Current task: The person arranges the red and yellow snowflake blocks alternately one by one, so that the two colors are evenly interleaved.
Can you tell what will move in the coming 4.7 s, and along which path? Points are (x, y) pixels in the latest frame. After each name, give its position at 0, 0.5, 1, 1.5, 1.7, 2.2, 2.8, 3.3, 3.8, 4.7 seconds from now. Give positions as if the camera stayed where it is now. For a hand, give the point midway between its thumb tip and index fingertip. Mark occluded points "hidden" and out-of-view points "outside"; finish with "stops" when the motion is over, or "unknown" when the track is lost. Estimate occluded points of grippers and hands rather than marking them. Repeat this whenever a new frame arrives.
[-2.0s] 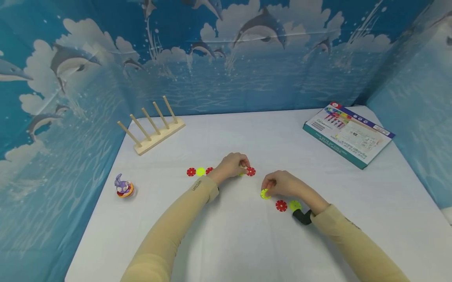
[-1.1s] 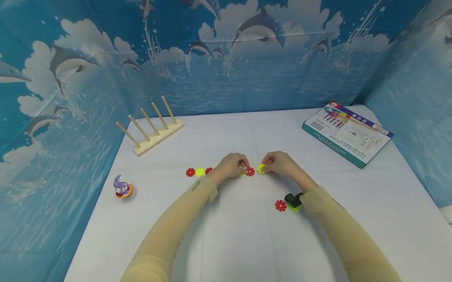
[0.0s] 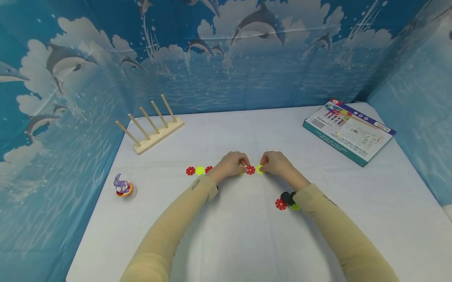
red snowflake block: (281, 204) (281, 204) (281, 204) (281, 204) (281, 204) (281, 204) (281, 204) (280, 203) (275, 186) (271, 168)
left hand: (255, 169) (255, 168) (261, 167) (264, 167) stops
right hand: (269, 168) (268, 168) (270, 167) (270, 167) (270, 167) (279, 184) (283, 204) (284, 206) (284, 185) (279, 166)

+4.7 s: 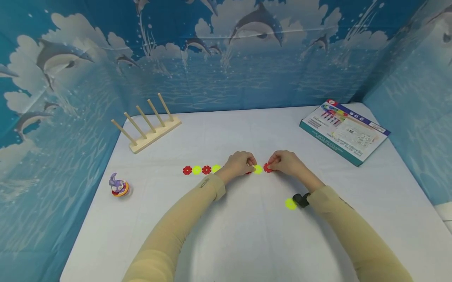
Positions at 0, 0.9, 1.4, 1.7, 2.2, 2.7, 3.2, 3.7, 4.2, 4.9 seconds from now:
yellow snowflake block: (291, 204) (291, 204) (291, 204) (291, 204) (291, 204) (291, 204) (291, 204) (290, 203) (288, 197) (281, 167)
left hand: (262, 168) (262, 167) (269, 167) stops
right hand: (276, 166) (275, 167) (276, 167) (277, 167) (279, 166) (292, 188) (297, 203) (297, 205) (296, 197) (288, 166)

